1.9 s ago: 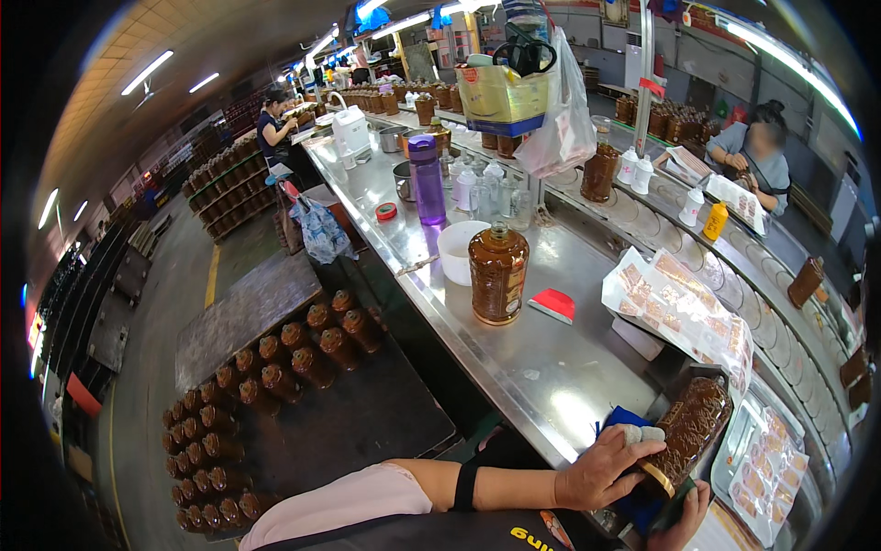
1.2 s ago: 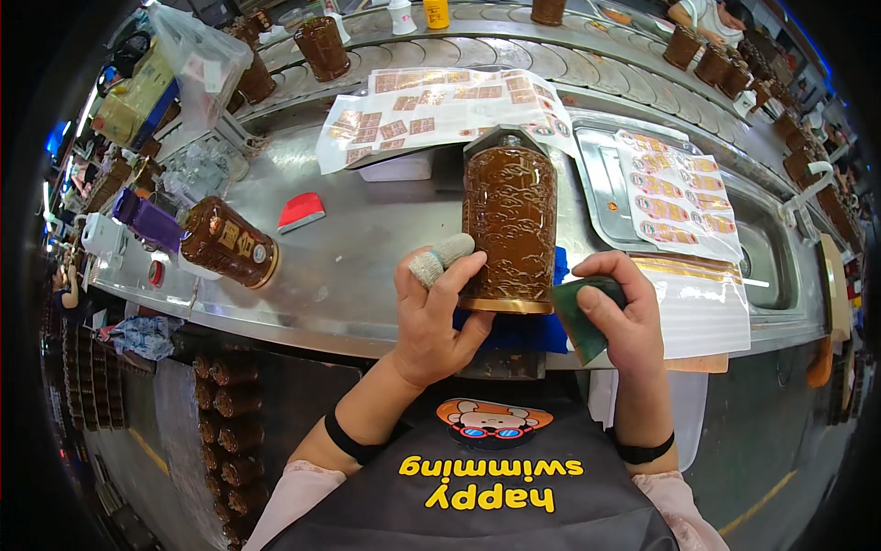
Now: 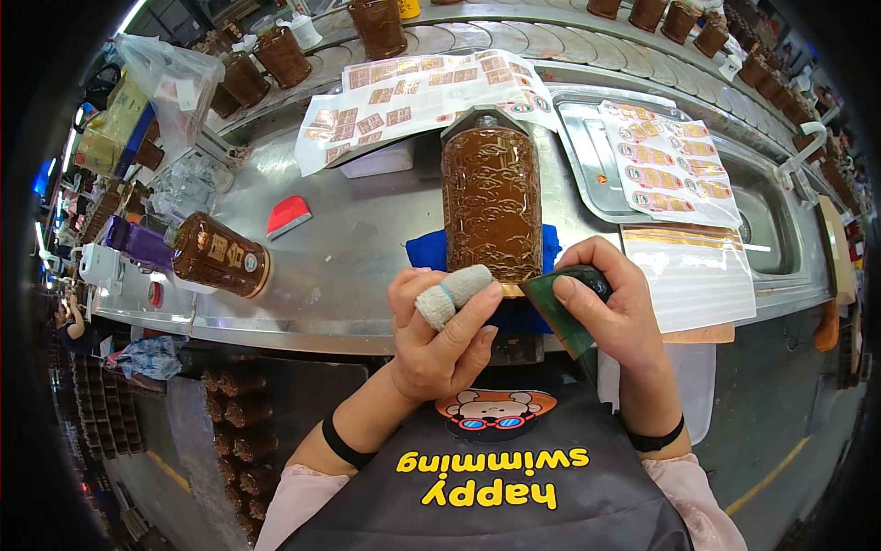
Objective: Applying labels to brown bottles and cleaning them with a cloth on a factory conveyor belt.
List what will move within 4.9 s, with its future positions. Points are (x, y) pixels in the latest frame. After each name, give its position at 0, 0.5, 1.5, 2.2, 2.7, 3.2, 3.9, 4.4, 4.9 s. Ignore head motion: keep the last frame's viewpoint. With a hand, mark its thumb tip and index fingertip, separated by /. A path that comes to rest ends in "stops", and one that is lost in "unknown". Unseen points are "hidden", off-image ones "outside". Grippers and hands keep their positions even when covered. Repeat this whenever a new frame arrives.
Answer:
left hand: (489, 326)/(501, 291) (480, 321)/(509, 300) (477, 309)/(489, 291) (489, 302)/(494, 279) (487, 301)/(490, 278) (488, 307)/(495, 282) (489, 316)/(506, 294) (491, 327)/(521, 317) (484, 308)/(490, 259)
right hand: (559, 283)/(560, 274) (566, 280)/(568, 269) (559, 274)/(564, 257) (554, 300)/(550, 276) (556, 287)/(553, 268) (550, 288)/(544, 271) (555, 296)/(551, 281) (573, 280)/(575, 266) (563, 286)/(571, 273)

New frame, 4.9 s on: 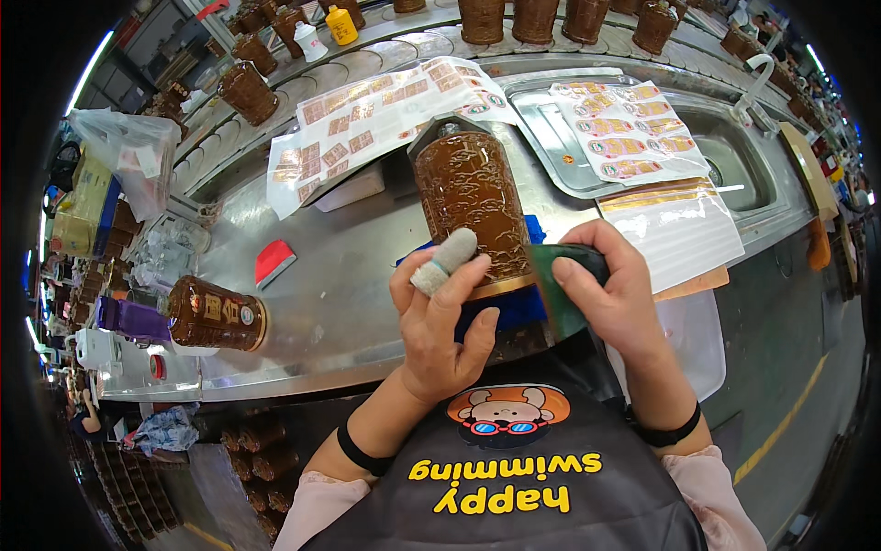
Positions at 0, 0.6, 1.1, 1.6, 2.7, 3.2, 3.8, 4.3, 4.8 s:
green scraper with black grip: (564, 285) (558, 311) (551, 307) (561, 300) (541, 276) (539, 277) (542, 280) (550, 276) (522, 308)
left hand: (487, 308)/(483, 260) (484, 292)/(478, 244) (493, 289)/(480, 239) (480, 312)/(476, 286) (500, 288)/(479, 230) (490, 290)/(445, 228) (491, 289)/(442, 223) (489, 284)/(439, 219) (496, 289)/(476, 209)
right hand: (558, 269)/(562, 256) (553, 302)/(554, 282) (548, 293)/(549, 276) (556, 285)/(557, 272) (534, 255)/(541, 245) (532, 256)/(538, 246) (534, 258)/(538, 249) (541, 255)/(545, 247) (545, 330)/(534, 316)

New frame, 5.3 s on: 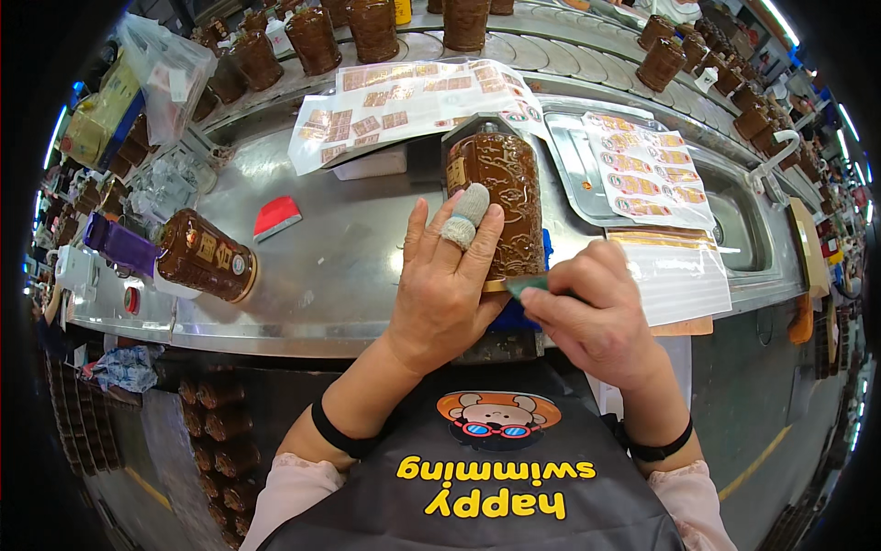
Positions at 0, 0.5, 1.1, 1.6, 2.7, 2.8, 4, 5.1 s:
green scraper with black grip: (530, 288) (576, 283) (534, 328) (539, 319) (545, 293) (538, 292) (552, 296) (518, 303)
left hand: (499, 289)/(500, 208) (504, 291)/(474, 212) (505, 289)/(471, 213) (491, 291)/(450, 221) (490, 294)/(459, 220) (494, 294)/(466, 216) (485, 283)/(445, 212) (493, 288)/(474, 218)
right hand: (541, 322)/(537, 308) (560, 272)/(563, 264) (539, 334)/(546, 312) (549, 338)/(555, 319) (558, 327)/(557, 323) (550, 325)/(549, 323) (559, 324)/(556, 320) (538, 322)/(536, 315)

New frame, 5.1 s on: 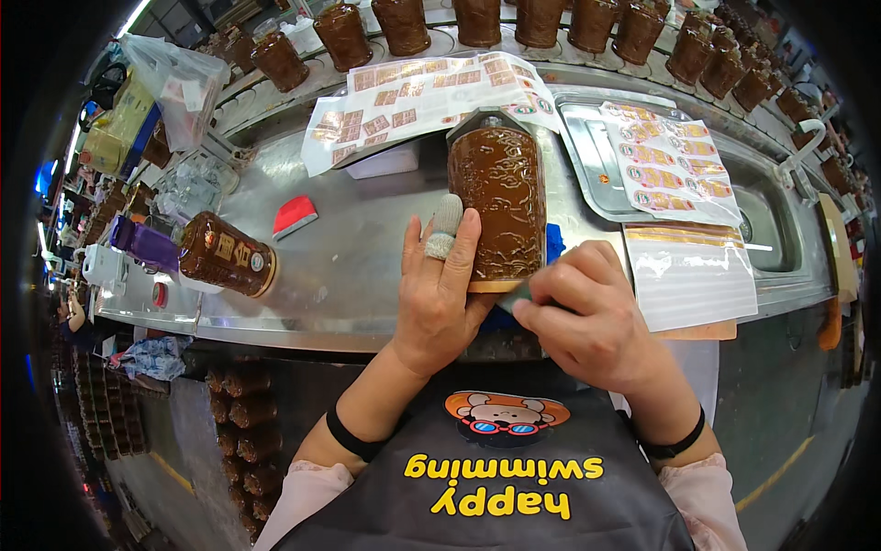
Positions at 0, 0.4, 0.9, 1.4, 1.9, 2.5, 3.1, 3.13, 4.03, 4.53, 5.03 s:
green scraper with black grip: (518, 302) (591, 296) (602, 287) (600, 285) (591, 285) (542, 289) (546, 318) (548, 319) (590, 267) (593, 266) (598, 270)
left hand: (499, 285)/(474, 213) (494, 316)/(506, 311) (476, 326)/(485, 326) (477, 328)/(487, 328) (472, 318)/(487, 317) (494, 280)/(482, 224) (482, 291)/(445, 235) (481, 292)/(444, 236) (500, 225)/(509, 180) (533, 269)/(526, 234) (531, 296)/(525, 262)
right hand: (539, 322)/(534, 314) (588, 306)/(582, 289) (591, 294)/(589, 276) (586, 293)/(586, 275) (584, 296)/(582, 278) (554, 325)/(545, 318) (569, 324)/(561, 317) (571, 322)/(564, 313) (581, 256)/(586, 234) (588, 253)/(591, 236) (593, 260)/(596, 240)

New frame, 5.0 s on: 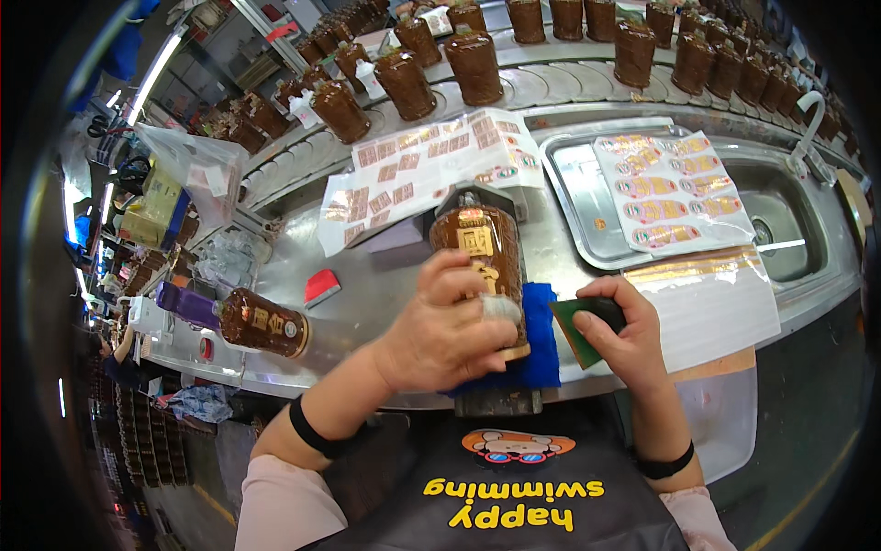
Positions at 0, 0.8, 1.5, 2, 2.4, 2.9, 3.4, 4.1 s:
brown embossed bottle with gold labels: (479, 273) (487, 278) (450, 296) (473, 317) (484, 295) (303, 548) outside (263, 550)
green scraper with black grip: (585, 326) (592, 320) (563, 343) (569, 345) (528, 332) (441, 338) (388, 341) hidden
left hand: (508, 364)/(504, 332) (431, 185)/(478, 208) (400, 219)/(423, 227) (377, 296)/(382, 282) (318, 458)/(290, 442) (312, 536)/(308, 540) outside (269, 522)/(263, 527)
right hand: (578, 319)/(582, 297) (580, 328)/(567, 296) (539, 361)/(546, 307) (560, 330)/(566, 323) (511, 305)/(511, 297) (387, 358)/(363, 343) (392, 346)/(365, 326) (383, 385)/(356, 362)

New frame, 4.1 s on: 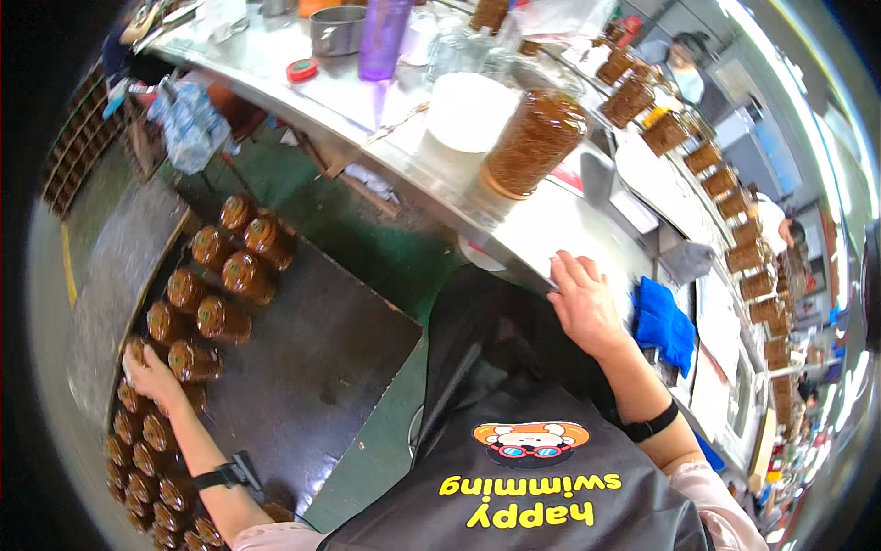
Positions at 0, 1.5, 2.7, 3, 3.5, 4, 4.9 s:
green scraper with black grip: hidden hidden (631, 343) (635, 344) (626, 350) (624, 351) (607, 353)
brown embossed bottle with gold labels: (534, 142) (503, 242) (533, 271) (543, 275) (536, 277) (538, 272) (505, 287)
left hand: (146, 345)/(132, 344) (448, 160)/(456, 154) (528, 188)/(524, 195) (545, 206)/(540, 197) (540, 186)/(534, 194) (553, 190)/(544, 179) (488, 214)/(481, 211)
right hand: (556, 300)/(557, 263) (612, 328)/(598, 297) (638, 329)/(606, 294) (644, 324)/(607, 295) (630, 339)/(596, 313) (626, 341)/(597, 313) (609, 330)/(571, 315)

